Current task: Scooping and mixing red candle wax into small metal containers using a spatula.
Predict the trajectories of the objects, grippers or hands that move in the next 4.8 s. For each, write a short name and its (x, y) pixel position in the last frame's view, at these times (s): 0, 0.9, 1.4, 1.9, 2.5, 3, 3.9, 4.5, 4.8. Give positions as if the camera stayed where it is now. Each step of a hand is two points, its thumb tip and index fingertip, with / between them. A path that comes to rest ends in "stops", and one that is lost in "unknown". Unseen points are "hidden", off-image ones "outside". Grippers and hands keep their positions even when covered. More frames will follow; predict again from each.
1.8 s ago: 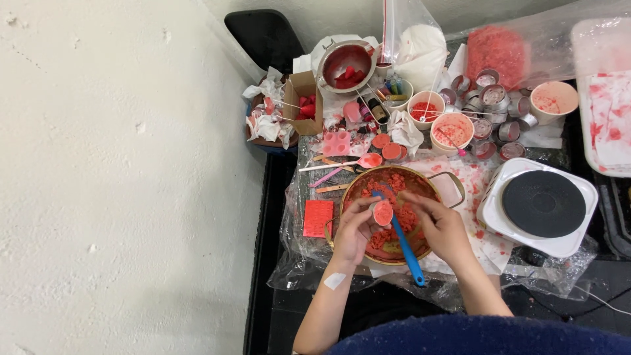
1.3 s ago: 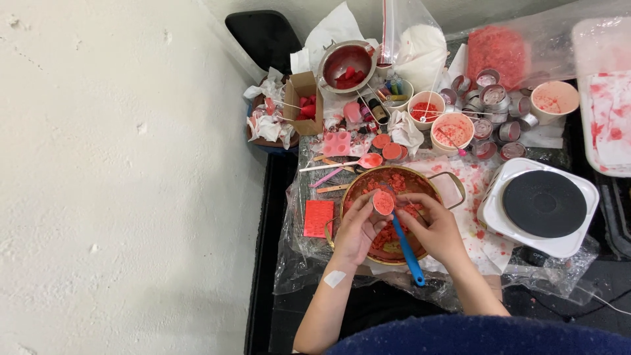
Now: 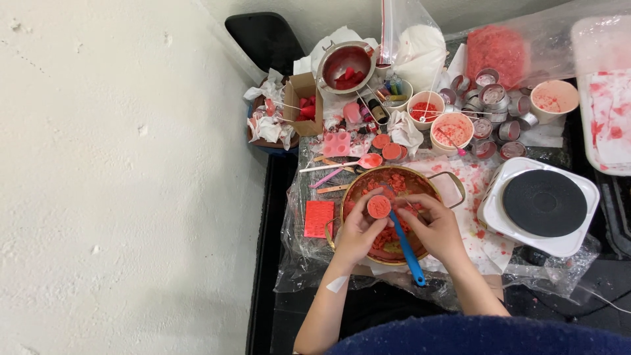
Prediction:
small metal tealight tin with red wax: (379, 207) (388, 216) (387, 214) (391, 206) (399, 200) (395, 205) (357, 196) (385, 146) (377, 138)
left hand: (386, 219)/(381, 190) (398, 231)/(392, 199) (394, 231)/(390, 194) (389, 221)/(380, 184) (365, 210)/(374, 206) (392, 223)/(385, 190) (366, 204)/(352, 183) (389, 156)/(383, 134) (376, 150)/(377, 127)
right hand: (402, 214)/(398, 201) (406, 213)/(403, 209) (402, 226)/(396, 198) (399, 222)/(406, 203) (406, 216)/(413, 196) (405, 218)/(406, 197) (405, 208)/(412, 203) (405, 219)/(403, 212) (407, 215)/(396, 197)

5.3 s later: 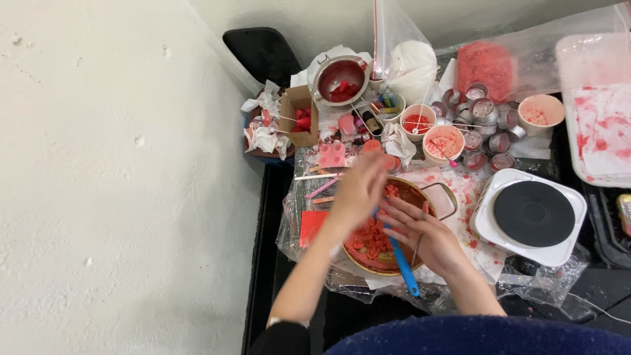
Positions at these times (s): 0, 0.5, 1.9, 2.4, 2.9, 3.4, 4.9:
blue spatula: (396, 248) (396, 248) (396, 248) (396, 248) (396, 248) (396, 248) (434, 186)
gold two-handled pot of red wax: (386, 226) (386, 226) (386, 226) (388, 226) (414, 231) (409, 226) (409, 226)
left hand: (384, 176)/(389, 160) (373, 204)/(376, 190) (317, 214)/(313, 212) (324, 202)/(320, 194) (358, 205)/(359, 203) (452, 118)/(468, 105) (335, 211)/(339, 197)
right hand: (409, 219)/(391, 198) (402, 238)/(383, 203) (397, 225)/(394, 216) (411, 253)/(422, 245) (445, 249)/(444, 238) (433, 255)/(408, 239) (456, 172)/(458, 170)

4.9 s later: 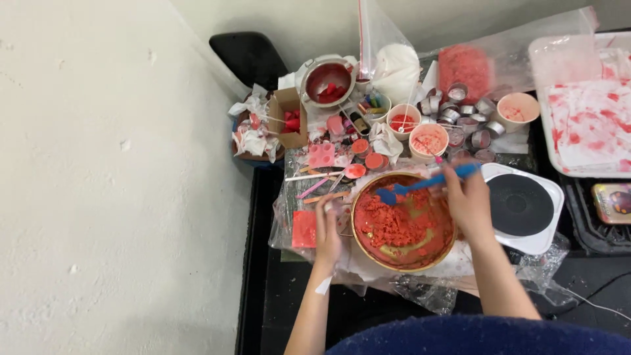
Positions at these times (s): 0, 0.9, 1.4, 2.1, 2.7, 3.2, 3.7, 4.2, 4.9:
small metal tealight tin: (329, 207) (331, 201) (330, 201) (333, 200) (336, 200) (383, 213) (392, 210) (378, 209) (388, 207)
blue spatula: (427, 183) (410, 206) (426, 236) (475, 232) (452, 226) (486, 225) (474, 227) (476, 216) (455, 244)
left hand: (330, 209)/(333, 196) (334, 204)/(331, 191) (336, 203)/(331, 190) (341, 201)/(331, 189) (344, 203)/(335, 190) (394, 231)/(379, 202) (401, 227)/(384, 203) (385, 225)/(373, 201) (395, 222)/(381, 203)
right hand: (448, 170)/(449, 167) (424, 178)/(420, 183) (440, 232)/(441, 230) (492, 218)/(488, 219) (479, 214)/(469, 218) (526, 224)/(512, 225) (517, 229)/(495, 233) (535, 229)/(511, 230) (492, 276)/(478, 268)

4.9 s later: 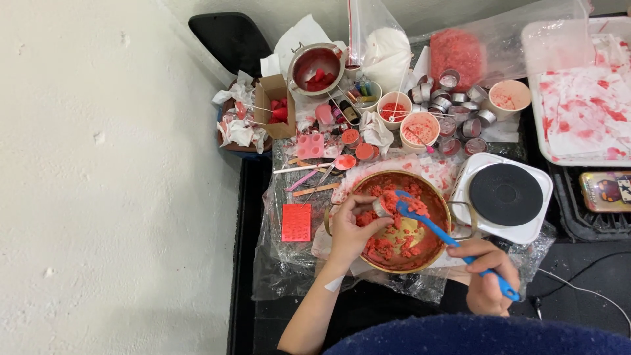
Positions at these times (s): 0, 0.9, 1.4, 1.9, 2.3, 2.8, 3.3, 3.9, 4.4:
small metal tealight tin: (383, 206) (378, 203) (379, 201) (380, 201) (391, 205) (389, 202) (393, 201) (369, 191) (380, 203)
blue spatula: (451, 243) (446, 241) (465, 228) (487, 220) (449, 214) (465, 218) (438, 222) (472, 228) (445, 237)
left hand: (390, 221)/(375, 202) (386, 216)/(372, 199) (383, 216)/(371, 195) (383, 217)/(368, 197) (402, 227)/(390, 206) (394, 218)/(381, 200) (399, 217)/(383, 201) (374, 205)/(363, 190) (387, 217)/(371, 199)
right hand: (489, 275)/(474, 267) (510, 276)/(479, 262) (537, 257)/(500, 255) (562, 243)/(529, 240) (503, 221)/(487, 224) (526, 233)/(504, 235) (495, 244)/(473, 245) (535, 249)/(509, 252) (504, 262)/(479, 262)

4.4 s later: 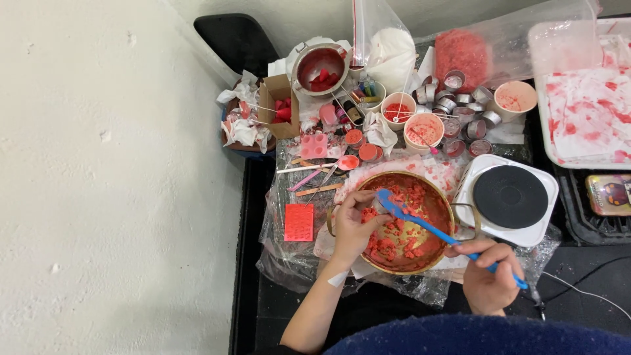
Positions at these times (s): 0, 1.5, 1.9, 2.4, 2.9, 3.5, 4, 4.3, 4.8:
small metal tealight tin: (382, 204) (386, 209) (388, 206) (382, 203) (392, 205) (371, 196) (378, 202) (380, 200) (391, 204)
blue spatula: (447, 239) (481, 228) (466, 240) (462, 240) (434, 232) (460, 226) (443, 242) (450, 241) (451, 230)
left hand: (388, 218)/(373, 200) (388, 224)/(382, 199) (396, 221)/(381, 199) (391, 215)/(370, 198) (398, 219)/(388, 204) (374, 209)/(361, 191) (383, 212)/(366, 201) (383, 210)/(374, 201) (392, 219)/(382, 197)
right hand: (506, 265)/(481, 264) (532, 264)/(517, 262) (511, 265)/(494, 257) (502, 256)/(490, 259) (467, 257)/(453, 260) (517, 257)/(482, 257) (511, 259)/(471, 274) (538, 261)/(485, 275) (547, 275)/(484, 269)

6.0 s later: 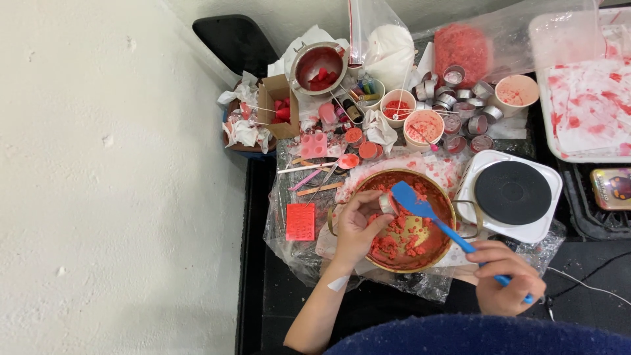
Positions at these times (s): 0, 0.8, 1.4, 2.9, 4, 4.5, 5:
small metal tealight tin: (387, 204) (392, 205) (392, 206) (372, 211) (351, 183) (359, 184) hidden
blue spatula: (458, 240) (442, 235) (408, 243) stops
left hand: (390, 219)/(381, 196) (396, 220)/(388, 200) (387, 219)/(383, 195) (370, 223)/(358, 185) (351, 193)/(340, 174) (357, 186)/(362, 183) (409, 144)/(412, 126)
right hand: (534, 286)/(492, 274) (529, 285)/(475, 275) (415, 274)/(411, 247) (399, 223)/(382, 201) (391, 230)/(400, 225) (401, 233)/(393, 227) (405, 270)/(397, 244)

